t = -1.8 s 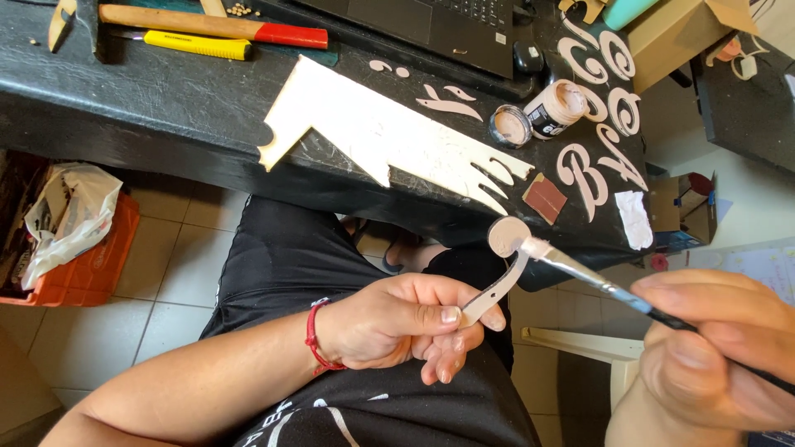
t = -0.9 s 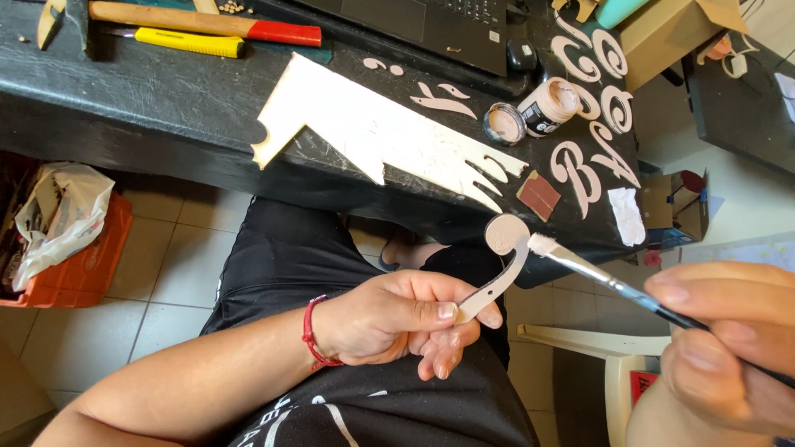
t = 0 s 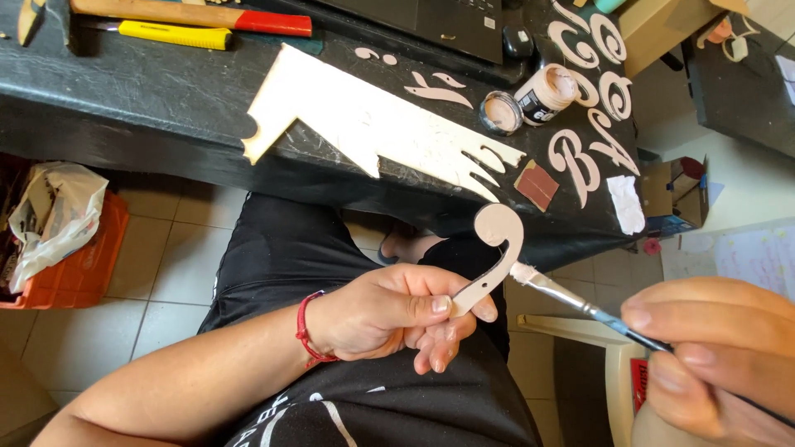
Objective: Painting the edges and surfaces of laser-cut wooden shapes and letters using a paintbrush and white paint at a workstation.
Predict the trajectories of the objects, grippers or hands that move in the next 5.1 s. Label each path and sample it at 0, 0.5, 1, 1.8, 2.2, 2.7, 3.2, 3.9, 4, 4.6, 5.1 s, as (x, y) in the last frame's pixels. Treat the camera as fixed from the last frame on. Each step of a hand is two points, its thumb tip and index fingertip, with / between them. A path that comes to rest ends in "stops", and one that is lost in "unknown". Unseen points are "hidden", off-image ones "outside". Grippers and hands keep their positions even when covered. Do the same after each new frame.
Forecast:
black-handled paintbrush: (636, 335) (614, 349) (683, 334) (645, 338) (593, 387) (610, 339) (651, 381) (672, 335) (667, 328) (634, 312) (629, 301)
left hand: (451, 304)/(490, 317) (451, 304)/(492, 316) (451, 309)/(492, 322) (456, 312)/(496, 319) (468, 309)/(498, 299) (466, 310)/(500, 308) (469, 306)/(498, 294) (460, 300)/(501, 302) (461, 303)/(502, 306) stops
right hand: (669, 357)/(698, 349) (629, 379)/(658, 362) (708, 354)/(698, 334) (654, 362)/(692, 346) (602, 408)/(629, 405) (616, 358)/(645, 348) (679, 414)/(705, 396) (704, 380)/(724, 357) (696, 362)/(714, 343) (663, 348)/(679, 325) (657, 334)/(673, 314)

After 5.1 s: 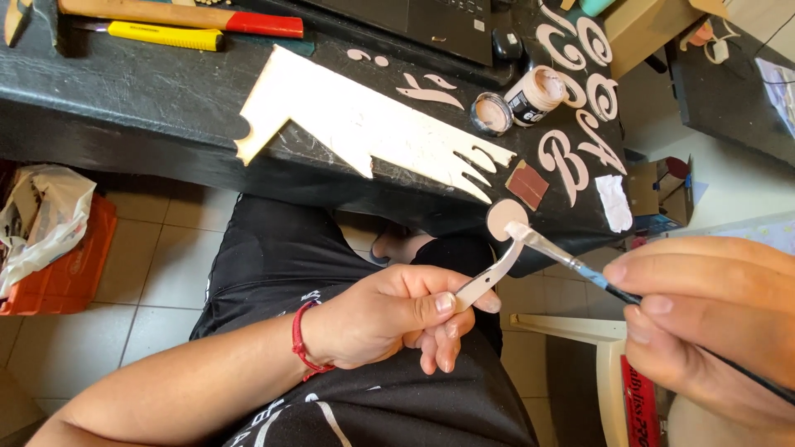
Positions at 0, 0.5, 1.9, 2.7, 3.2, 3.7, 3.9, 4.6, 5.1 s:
black-handled paintbrush: (619, 293) (636, 297) (625, 250) (635, 286) (599, 323) (623, 339) (581, 334) (550, 343) (720, 309)
wooden swirl with round end: (508, 260) (507, 257) (509, 262) (501, 258) (497, 253) (507, 250) (505, 243) (507, 235) (512, 240)
left hand: (456, 303)/(495, 306) (455, 300)/(493, 304) (456, 303)/(492, 310) (450, 299)/(489, 308) (453, 301)/(485, 310) (452, 293)/(476, 313) (454, 289)/(474, 312) (447, 274)/(460, 305) (433, 263)/(439, 300)
right hand: (645, 325)/(660, 304) (661, 324)/(674, 303) (652, 302)/(675, 285) (656, 310)/(685, 294) (618, 351)/(641, 331) (645, 372)/(670, 347) (596, 360)/(620, 346) (565, 363)/(590, 356) (770, 386)/(703, 331)

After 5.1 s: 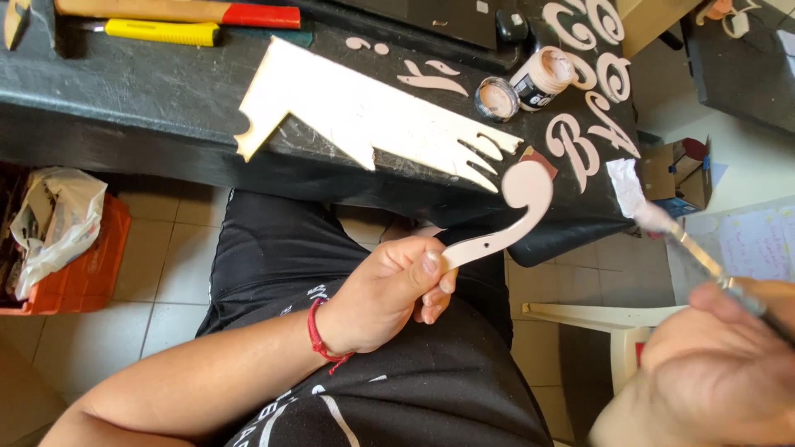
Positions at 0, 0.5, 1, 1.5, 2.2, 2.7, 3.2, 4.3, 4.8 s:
black-handled paintbrush: (743, 296) (562, 256) (534, 274) (507, 272) (591, 363) (487, 347) (504, 375) (531, 312) (539, 395)
wooden swirl with round end: (519, 228) (484, 212) (493, 234) (457, 230) (416, 239) (418, 236) (412, 242) (424, 259) (426, 262)
left hand: (438, 255)/(445, 292) (464, 267)/(470, 267) (462, 294)/(462, 273) (444, 257)/(436, 191) (362, 211)/(360, 171) (360, 219)/(351, 179) (361, 221)/(357, 179) (383, 243)/(386, 201) (382, 242)/(387, 201)
right hand: outside/(723, 318) (506, 287)/(555, 241) (473, 277)/(525, 256) (450, 275)/(494, 257) (586, 395)/(585, 375) (493, 396)/(487, 358) (529, 431)/(505, 384) (586, 339)/(541, 316) (563, 433)/(554, 409)

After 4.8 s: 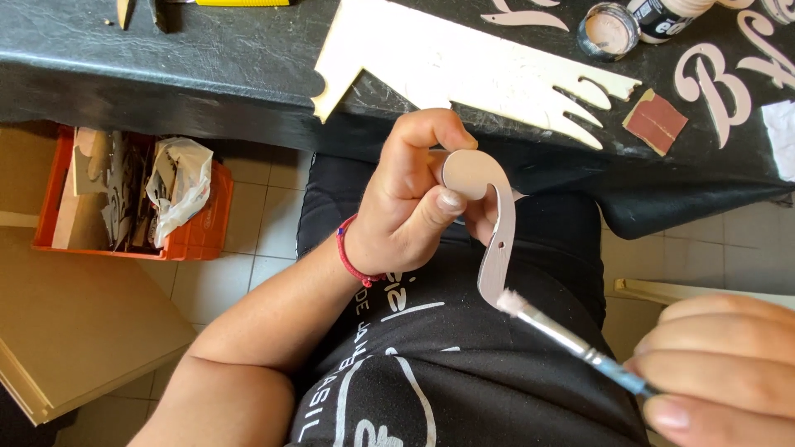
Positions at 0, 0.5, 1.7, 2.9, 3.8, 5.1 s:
black-handled paintbrush: (640, 387) (651, 396) (631, 359) (705, 309) (670, 305) (754, 270)
wooden swirl with round end: (504, 223) (510, 226) (516, 256) (515, 281) (501, 307) (495, 309)
left hand: (453, 199)/(460, 153) (457, 197)/(462, 151) (465, 234)/(471, 189) (465, 243)/(486, 200) (471, 262)/(519, 234) (475, 264)/(523, 234)
right hand: (668, 435)/(659, 406) outside/(664, 409) (692, 425)/(642, 369) (756, 366)/(729, 334) outside/(685, 323) outside/(791, 275)

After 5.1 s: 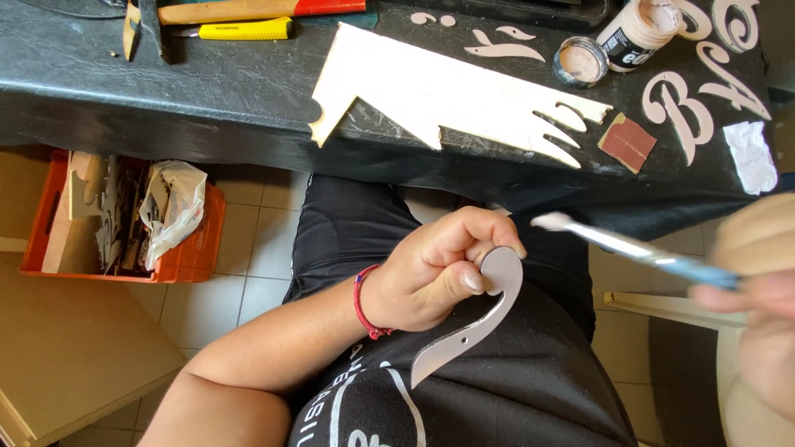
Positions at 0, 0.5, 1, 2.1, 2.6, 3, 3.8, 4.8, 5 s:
black-handled paintbrush: (727, 281) (732, 284) (735, 286) outside (703, 147) outside outside outside outside
wooden swirl with round end: (492, 319) (443, 122) (456, 9) (496, 25) (433, 8) (620, 70) (784, 148) (773, 150) (773, 150)
crumpled white tissue: (750, 156) (750, 156) (750, 156) (761, 151) (618, 117) (565, 93) stops
wooden script letter A: (730, 83) (730, 83) (730, 83) (730, 83) (730, 83) (730, 83) (730, 83) (754, 89) (754, 80)
left hand: (473, 277)/(515, 250) (405, 121)/(391, 94) (436, 16)/outside (458, 34)/(436, 2) (390, 25)/outside (593, 76)/(586, 27) (765, 136)/(778, 119) (746, 95)/(778, 63) (743, 89)/(766, 56)

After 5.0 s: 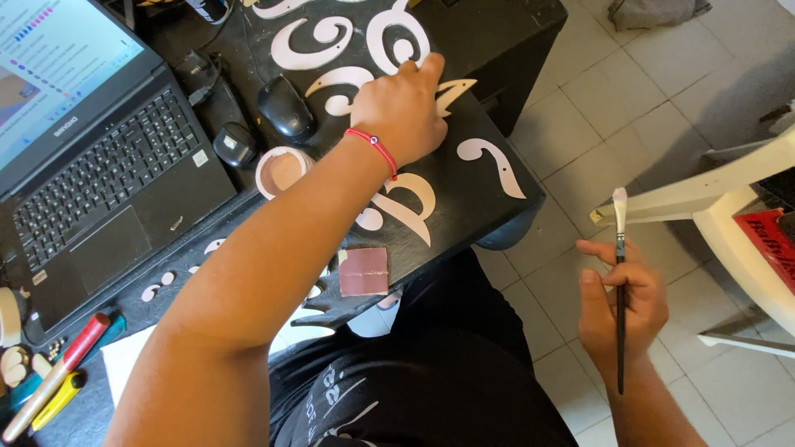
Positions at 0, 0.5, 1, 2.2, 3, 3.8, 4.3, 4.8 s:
black-handled paintbrush: (620, 286) (545, 248) (519, 221) (581, 300) (481, 377) (402, 379) (348, 410) (367, 346)
wooden swirl with round end: (499, 159) (499, 159) (496, 137) stops
wooden script letter B: (400, 205) (400, 205) (400, 205) (375, 188) (362, 392) (305, 406) (255, 367) (277, 324)
wooden script letter A: (443, 96) (427, 102) stops
left hand: (435, 121)/(428, 78) (445, 191)/(446, 185) (437, 165)/(448, 147) (369, 198)/(406, 133) (351, 395)/(416, 361) outside/(313, 435) (260, 426)/(275, 397) (249, 373)/(263, 344)
right hand: (591, 269)/(609, 283) (527, 233)/(535, 252) (488, 216)/(508, 222) (546, 296)/(567, 310) (422, 360)/(466, 360) (360, 365)/(402, 376) (310, 394)/(354, 393) (335, 334)/(373, 331)

